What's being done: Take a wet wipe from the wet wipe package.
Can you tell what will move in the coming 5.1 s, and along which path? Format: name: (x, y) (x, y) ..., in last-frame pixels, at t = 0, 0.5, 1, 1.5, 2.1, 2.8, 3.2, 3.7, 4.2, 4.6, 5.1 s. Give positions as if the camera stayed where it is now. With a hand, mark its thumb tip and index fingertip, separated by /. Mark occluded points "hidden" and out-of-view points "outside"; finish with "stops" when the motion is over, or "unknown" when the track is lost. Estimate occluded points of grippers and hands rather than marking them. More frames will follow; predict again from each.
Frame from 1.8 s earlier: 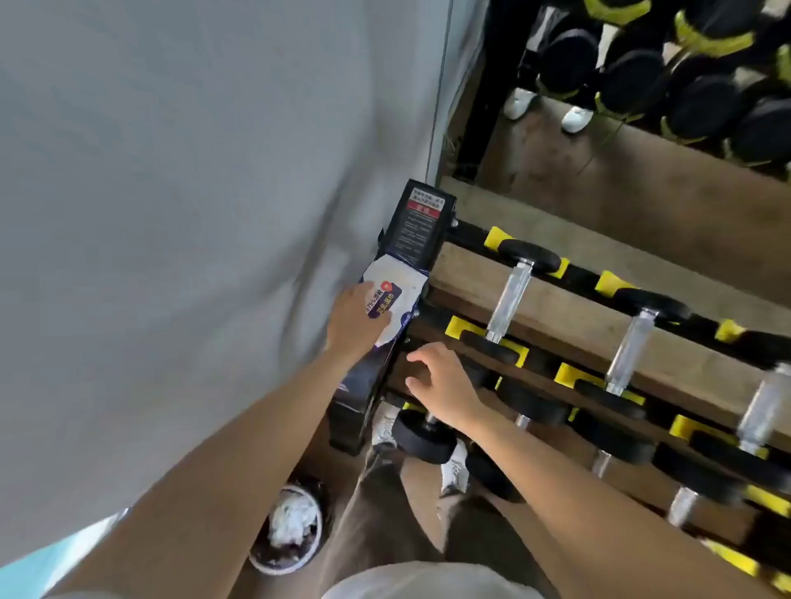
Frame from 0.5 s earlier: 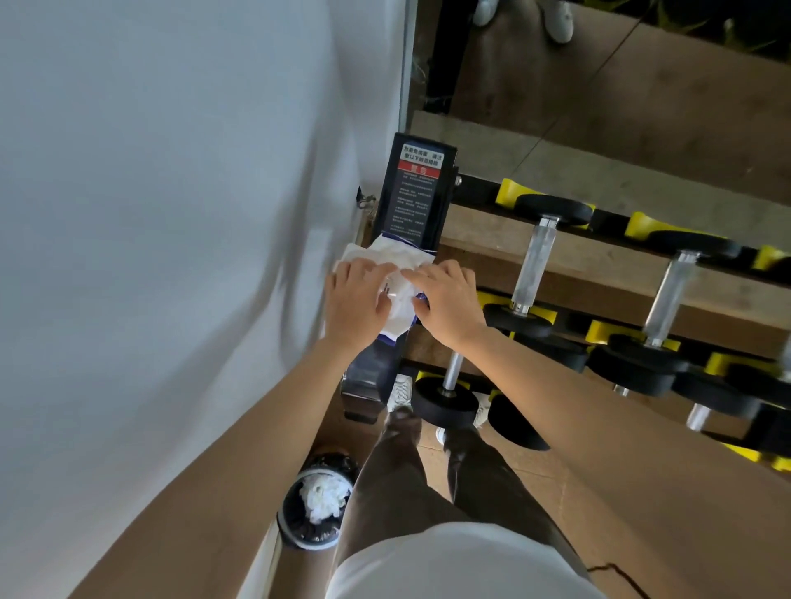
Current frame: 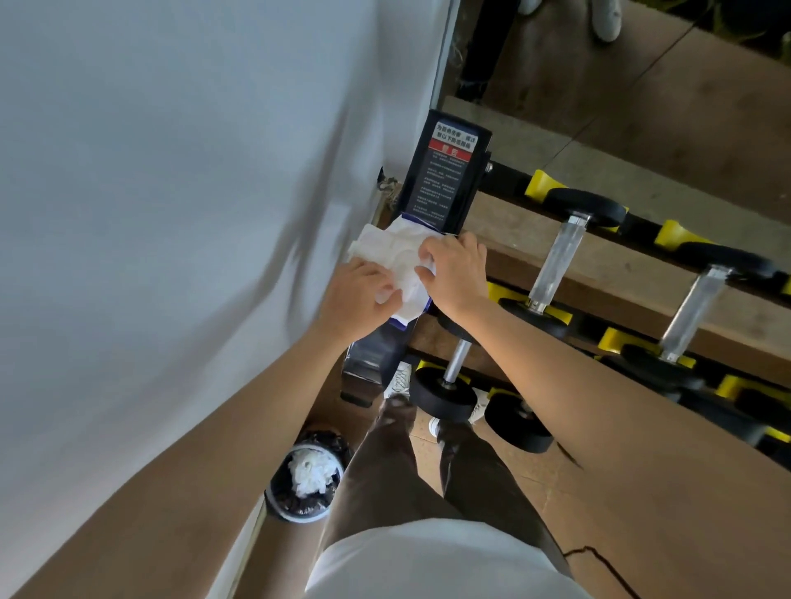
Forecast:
white and blue wet wipe package: (403, 268) (405, 271) (404, 273) (402, 268) (412, 270) (410, 279) (406, 277) (410, 279) (406, 280) (402, 287) (400, 278)
left hand: (396, 288)/(387, 293) (400, 263)/(393, 270) (393, 268)/(383, 278) (392, 274)/(388, 274) (385, 273)/(384, 276) (392, 285)/(392, 290) (407, 274)/(401, 270) (397, 274)/(393, 277) (372, 285)/(373, 271) (387, 278)/(378, 294) (338, 261)/(343, 253)
right hand: (418, 264)/(424, 256) (418, 275)/(425, 261) (409, 272)/(414, 253) (410, 264)/(410, 249) (411, 271)/(412, 254) (417, 272)/(419, 258) (403, 276)/(416, 256) (413, 277)/(420, 259) (401, 278)/(423, 263) (405, 279)/(422, 260) (405, 270)/(423, 253)

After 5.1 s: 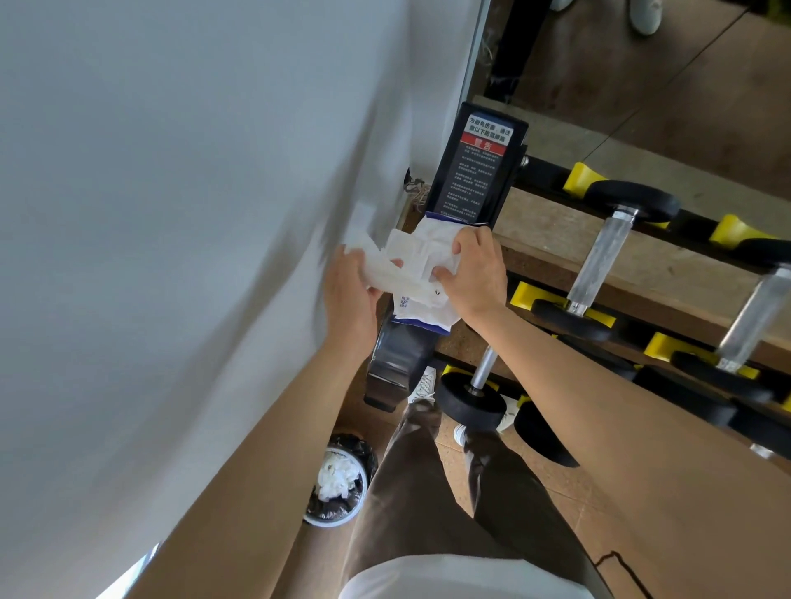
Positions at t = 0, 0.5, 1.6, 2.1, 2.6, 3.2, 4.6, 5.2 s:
white and blue wet wipe package: (433, 272) (444, 260) (444, 260) (444, 260) (444, 260) (444, 260) (433, 263) (435, 268)
white wet wipe: (389, 273) (415, 279) (434, 284) (426, 284) (434, 301) (450, 269) (422, 293) (374, 267)
left hand: (365, 258)/(371, 249) (409, 282)/(414, 263) (395, 261)/(408, 258) (382, 254)/(397, 259) (407, 279)/(400, 299) (433, 291)/(427, 260) (411, 291)/(420, 277) (382, 268)/(369, 250)
right hand: (433, 268)/(453, 251) (426, 286)/(426, 282) (477, 283)/(468, 257) (463, 289)/(451, 283) (488, 277)/(475, 267) (476, 278)/(466, 249) (447, 288)/(432, 273) (429, 269)/(443, 237)

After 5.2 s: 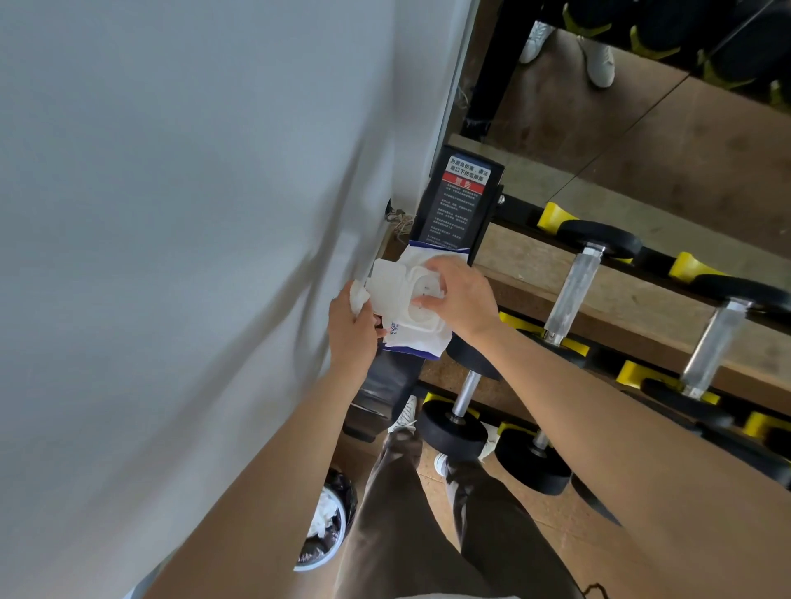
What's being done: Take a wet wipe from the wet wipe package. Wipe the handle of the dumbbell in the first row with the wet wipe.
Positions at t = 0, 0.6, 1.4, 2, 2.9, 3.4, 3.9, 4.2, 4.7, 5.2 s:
white and blue wet wipe package: (420, 300) (417, 289) (425, 318) (417, 315) (437, 248) stops
white wet wipe: (358, 296) (406, 312) (490, 340) (566, 363) (572, 331) (591, 351) (623, 345) (620, 337) (595, 298) (586, 264)
left hand: (367, 298)/(354, 280) (411, 325)/(423, 294) (482, 319)/(500, 311) (468, 332)/(456, 309) (557, 319)/(552, 321) (567, 304)/(565, 284) (596, 324)/(598, 332) (606, 301)/(615, 315) (584, 294)/(583, 272) (564, 252)/(557, 253)
right hand: (413, 299)/(426, 269) (442, 306)/(429, 293) (504, 345)/(508, 346) (558, 354)/(554, 358) (584, 323)/(579, 318) (615, 372)/(622, 320) (662, 327)/(639, 337) (666, 320)/(624, 325) (618, 321)/(619, 288) (620, 272)/(613, 272)

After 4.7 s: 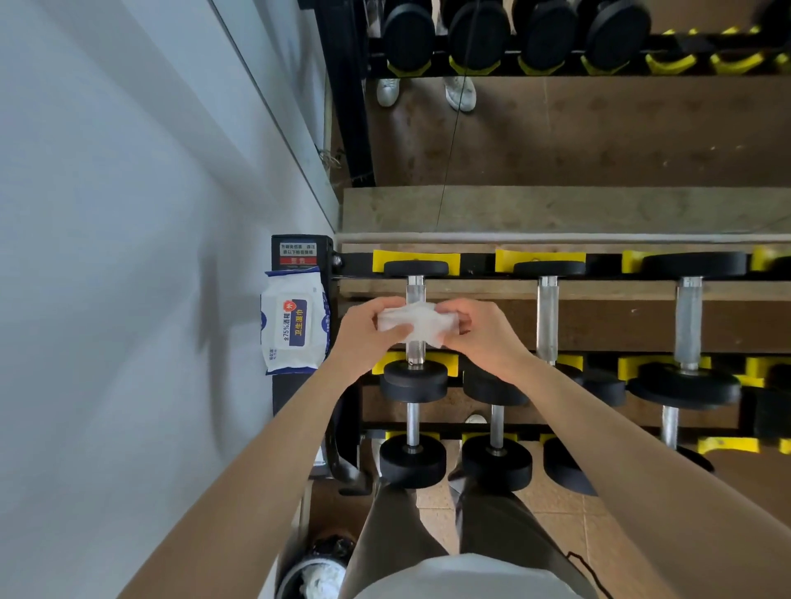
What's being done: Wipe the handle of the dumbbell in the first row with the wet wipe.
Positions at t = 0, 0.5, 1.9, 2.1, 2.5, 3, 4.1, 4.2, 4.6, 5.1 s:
white wet wipe: (419, 322) (415, 291) (418, 299) (416, 312) (401, 298) (413, 319) (417, 340) (415, 337) (414, 294) (411, 286)
left hand: (407, 323)/(405, 303) (393, 289)/(392, 290) (405, 329)/(407, 318) (404, 330)/(406, 316) (391, 329)/(394, 308) (399, 312)/(400, 308) (405, 350)/(404, 333) (402, 339)/(401, 322) (402, 286)/(398, 289) (392, 282)/(395, 286)
right hand: (441, 336)/(436, 307) (441, 289)/(440, 289) (433, 291)/(432, 286) (428, 324)/(426, 323) (418, 309)/(413, 296) (416, 337)/(431, 311) (416, 335)/(432, 295) (419, 332)/(426, 305) (420, 303)/(421, 294) (424, 281)/(424, 285)

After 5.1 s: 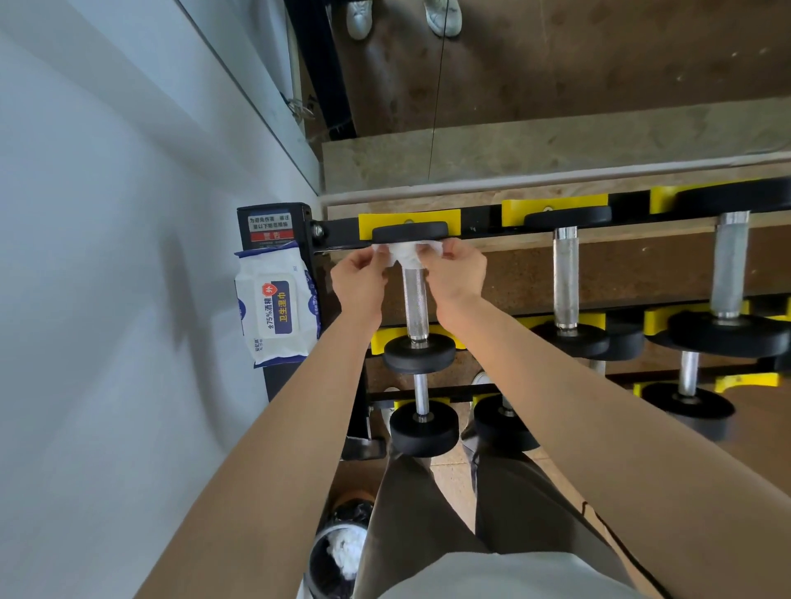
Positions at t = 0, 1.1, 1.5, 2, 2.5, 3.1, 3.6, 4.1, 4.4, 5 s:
white wet wipe: (407, 253) (419, 321) (410, 336) (415, 315) (455, 266) (401, 257) (393, 259) (396, 279) (434, 292) (405, 333)
left hand: (384, 250)/(388, 255) (397, 318)/(388, 319) (384, 335)/(377, 335) (378, 299)/(373, 300) (397, 271)/(410, 266) (384, 254)/(391, 251) (373, 258)/(383, 258) (368, 285)/(372, 281) (392, 296)/(394, 293) (380, 338)/(386, 331)
right hand: (421, 247)/(421, 251) (437, 322)/(440, 316) (421, 337)/(429, 334) (430, 313)/(436, 313) (464, 255)/(461, 252) (428, 251)/(427, 249) (427, 253)/(414, 254) (432, 271)/(428, 264) (463, 285)/(458, 277) (439, 329)/(435, 336)

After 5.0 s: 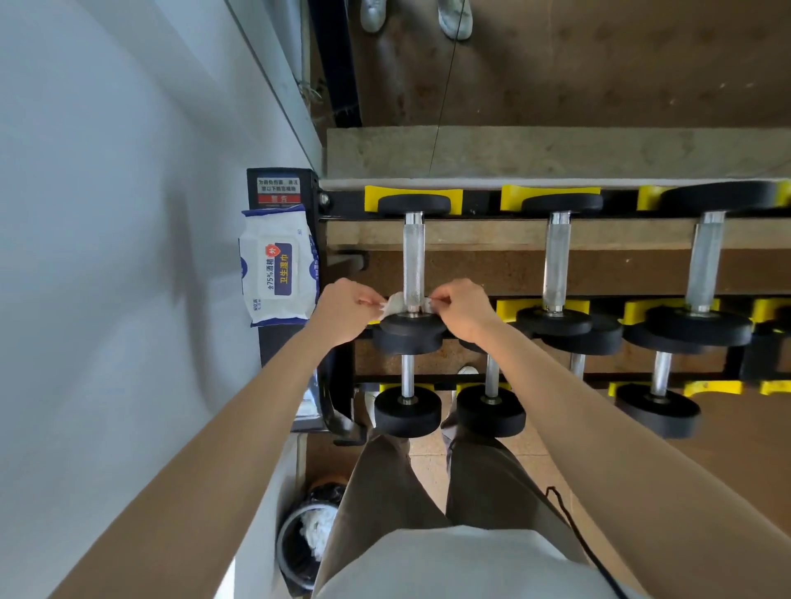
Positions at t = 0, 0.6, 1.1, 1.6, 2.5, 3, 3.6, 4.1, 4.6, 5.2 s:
white wet wipe: (400, 304) (408, 291) (587, 290) (578, 240) (554, 277) (564, 234) (546, 262) (572, 274) (559, 229) (543, 225)
left hand: (376, 305)/(382, 300) (397, 293)/(404, 300) (574, 298)/(576, 294) (544, 281)/(546, 262) (555, 283)/(562, 264) (553, 236)/(552, 229) (538, 254)/(544, 246) (560, 263)/(569, 259) (544, 234)/(544, 226) (518, 225)/(524, 236)
right hand: (434, 302)/(429, 309) (459, 319)/(452, 308) (588, 301)/(588, 282) (587, 237)/(587, 227) (564, 287)/(561, 277) (570, 281)/(567, 258) (575, 282)/(567, 264) (576, 268)/(574, 260) (581, 221)/(583, 217) (569, 225)/(573, 232)

